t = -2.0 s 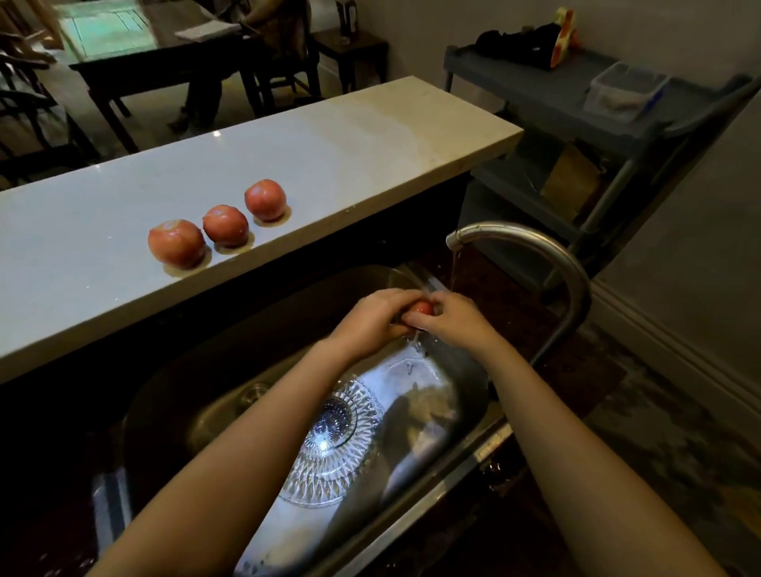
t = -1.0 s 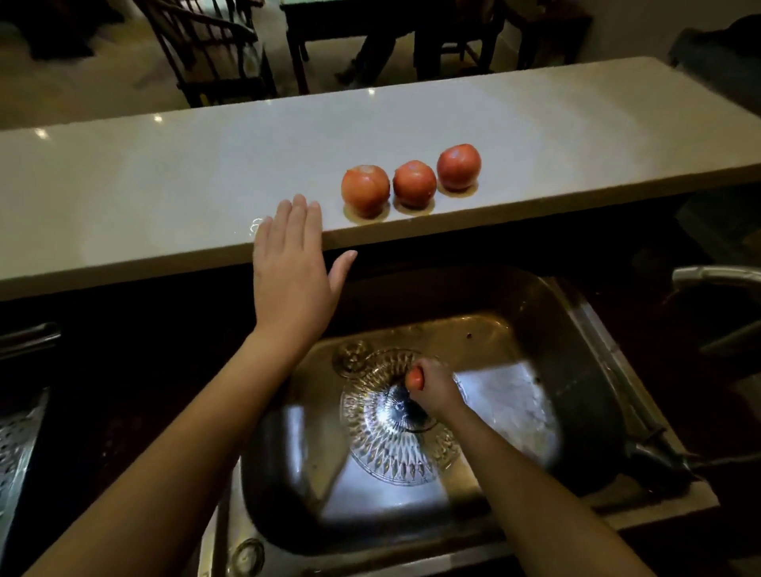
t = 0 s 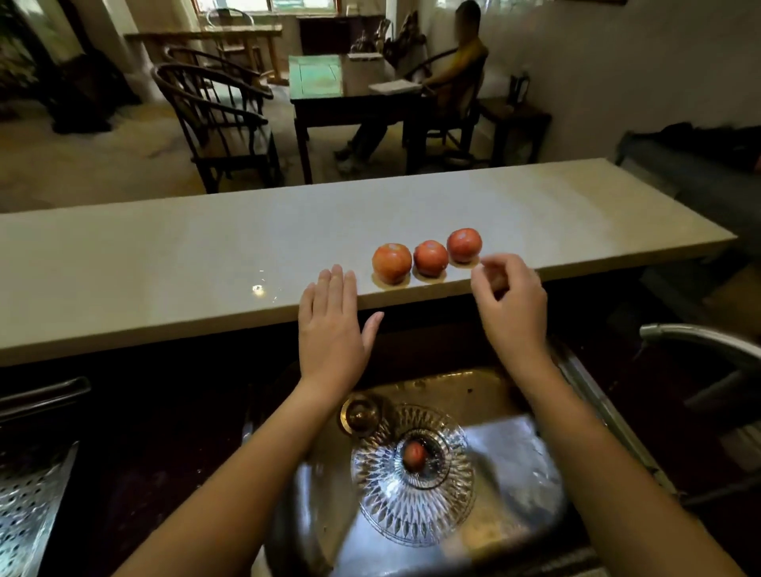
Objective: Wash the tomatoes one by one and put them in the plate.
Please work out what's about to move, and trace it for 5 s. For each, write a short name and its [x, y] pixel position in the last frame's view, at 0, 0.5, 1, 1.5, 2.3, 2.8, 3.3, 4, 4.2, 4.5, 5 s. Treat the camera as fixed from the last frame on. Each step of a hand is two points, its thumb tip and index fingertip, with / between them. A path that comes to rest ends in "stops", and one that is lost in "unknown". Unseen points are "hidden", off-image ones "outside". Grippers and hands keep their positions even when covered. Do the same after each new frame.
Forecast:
red tomato: [464, 245] [469, 247] [580, 357] [636, 374] hidden hidden hidden hidden hidden hidden [624, 367]
left hand: [376, 311]/[343, 275] [386, 309]/[350, 265] [546, 328]/[571, 349] [613, 356]/[638, 363] [626, 340]/[651, 354] [639, 360]/[649, 370] [636, 357]/[642, 362] [624, 335]/[637, 369] [614, 344]/[630, 376] [634, 345]/[626, 362] [616, 354]/[618, 336]
right hand: [476, 269]/[479, 261] [453, 259]/[470, 226] [556, 373]/[579, 334] [624, 389]/[639, 348] [634, 337]/[609, 337] [642, 355]/[613, 360] [638, 352]/[610, 352] [642, 345]/[614, 357] [641, 356]/[618, 362] [636, 348]/[602, 366] [626, 349]/[596, 342]

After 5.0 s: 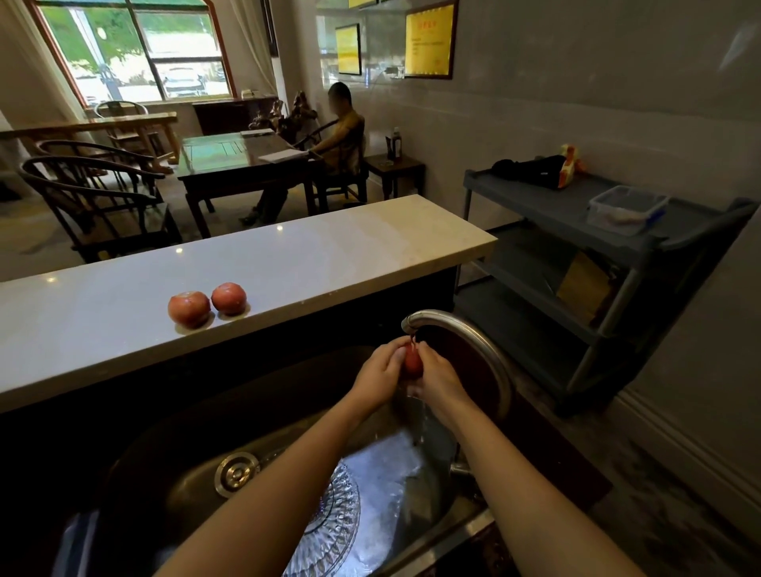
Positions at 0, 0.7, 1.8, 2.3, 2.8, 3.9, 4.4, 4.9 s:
red tomato: [413, 359] [398, 367] [376, 399] [336, 432] [317, 474] [321, 496] stops
red tomato: [230, 299] [230, 299] [230, 299] [230, 299] [230, 299] [230, 299] [228, 286] [357, 362]
left hand: [404, 350]/[411, 334] [393, 385]/[396, 352] [377, 415]/[378, 389] [255, 386]/[241, 354] [201, 366]/[147, 333] [201, 365]/[143, 333] [169, 331]/[146, 312] [347, 349]/[366, 350]
right hand: [416, 344]/[401, 344] [380, 375]/[396, 357] [360, 402]/[376, 404] [319, 450]/[335, 429] [317, 477]/[314, 468] [214, 303]/[240, 268] [216, 298]/[228, 270] [349, 375]/[347, 353]

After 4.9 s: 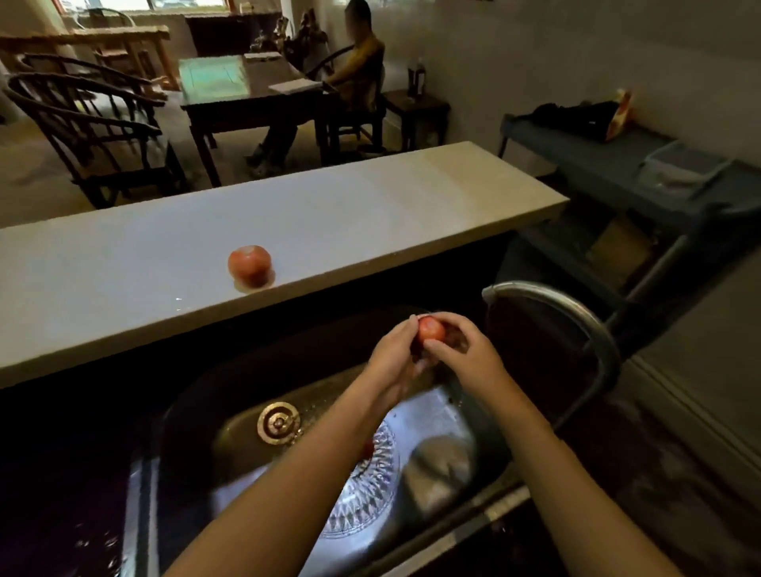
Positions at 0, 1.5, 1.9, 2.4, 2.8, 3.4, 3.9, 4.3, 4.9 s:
red tomato: [430, 331] hidden [496, 349] [486, 330] [484, 328] [488, 326] [485, 327] [427, 342] [350, 380]
left hand: [417, 316]/[439, 319] [480, 318]/[501, 327] [504, 354]/[507, 337] [492, 346]/[488, 318] [493, 339]/[483, 305] [494, 338]/[489, 316] [477, 337]/[476, 311] [435, 356]/[431, 328] [360, 390]/[347, 367]
right hand: [423, 344]/[422, 322] [486, 320]/[470, 329] [499, 324]/[478, 331] [497, 310]/[472, 317] [492, 309]/[476, 325] [488, 304]/[471, 317] [467, 320]/[470, 317] [431, 319]/[420, 339] [384, 284]/[386, 268]

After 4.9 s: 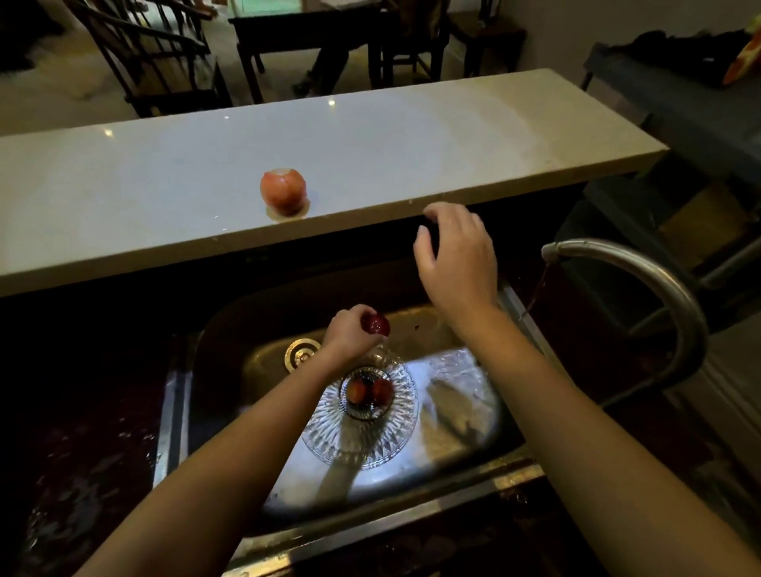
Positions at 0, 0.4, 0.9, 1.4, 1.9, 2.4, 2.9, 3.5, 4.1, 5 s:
red tomato: [375, 325] [341, 374] [348, 411] stops
large orange-red tomato: [283, 190] [283, 190] [283, 190] [283, 190] [283, 190] [282, 189] [385, 226] [520, 285] [547, 286] [530, 282]
left hand: [384, 337]/[374, 312] [351, 390]/[337, 368] [355, 419]/[344, 403] [352, 385]/[338, 363] [339, 254]/[342, 225] [307, 204]/[276, 159] [411, 254]/[400, 200] [531, 282]/[539, 258] [552, 263]/[566, 271] [542, 302]/[540, 259]
right hand: [423, 225]/[428, 207] [343, 251]/[355, 184] [339, 256]/[352, 182] [340, 256]/[353, 182] [341, 260]/[350, 182] [342, 258]/[350, 180] [423, 214]/[401, 221] [538, 278]/[516, 271] [563, 276]/[539, 273] [554, 264]/[532, 258]

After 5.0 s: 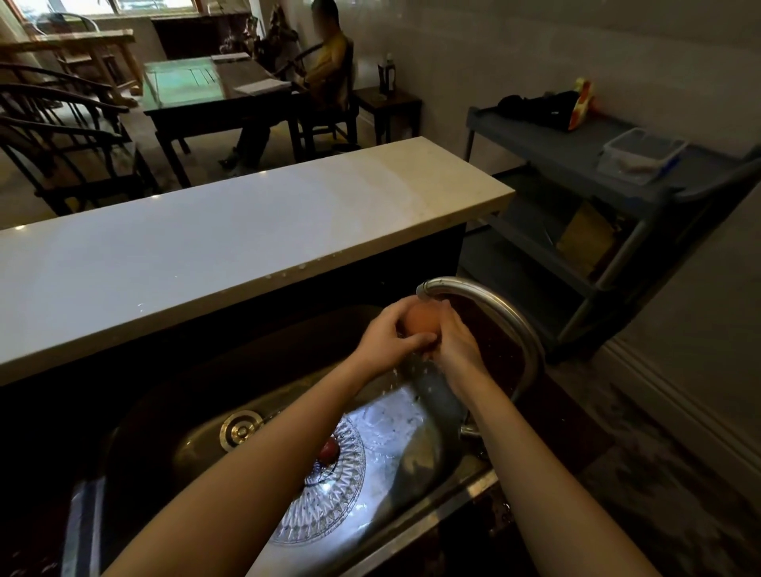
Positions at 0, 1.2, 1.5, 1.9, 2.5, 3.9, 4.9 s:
large orange-red tomato: [422, 319] [411, 305] [428, 323] [447, 339] [437, 331] [428, 343] [287, 418]
metal faucet handle: [468, 431] [468, 431] [468, 431] [470, 423] [472, 412] [473, 420] [478, 434]
left hand: [434, 335]/[427, 297] [429, 312]/[425, 297] [435, 298]/[446, 309] [463, 312]/[461, 319] [423, 307]/[448, 315] [439, 319]/[442, 326] [299, 430]/[291, 411]
right hand: [437, 300]/[420, 297] [430, 294]/[410, 304] [429, 323]/[430, 298] [464, 372]/[463, 352] [464, 414]/[475, 395] [461, 429]/[467, 413] [341, 441]/[356, 431]

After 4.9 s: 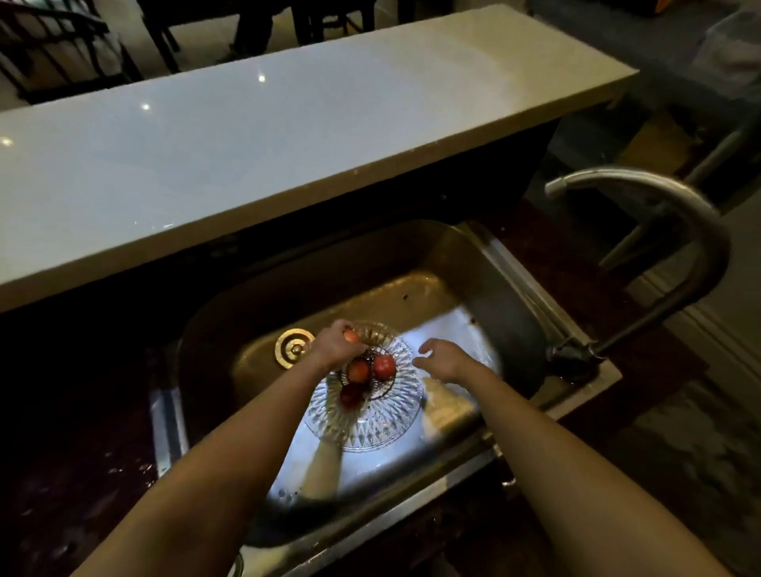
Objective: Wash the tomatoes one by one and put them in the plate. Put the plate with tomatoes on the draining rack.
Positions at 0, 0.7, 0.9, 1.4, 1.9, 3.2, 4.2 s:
red tomato: [384, 366] [384, 366] [382, 364] [384, 344] [374, 331] outside outside
clear cut-glass plate: [363, 387] [363, 387] [363, 388] [371, 376] [357, 368] [15, 502] outside
left hand: [366, 348]/[353, 330] [380, 352]/[368, 335] [394, 369]/[378, 337] [392, 350]/[380, 327] [377, 336]/[371, 321] outside outside
right hand: [412, 360]/[422, 350] [408, 354]/[421, 358] [407, 345]/[411, 367] [404, 316]/[404, 343] [400, 316]/[396, 323] [59, 390]/[64, 436] outside

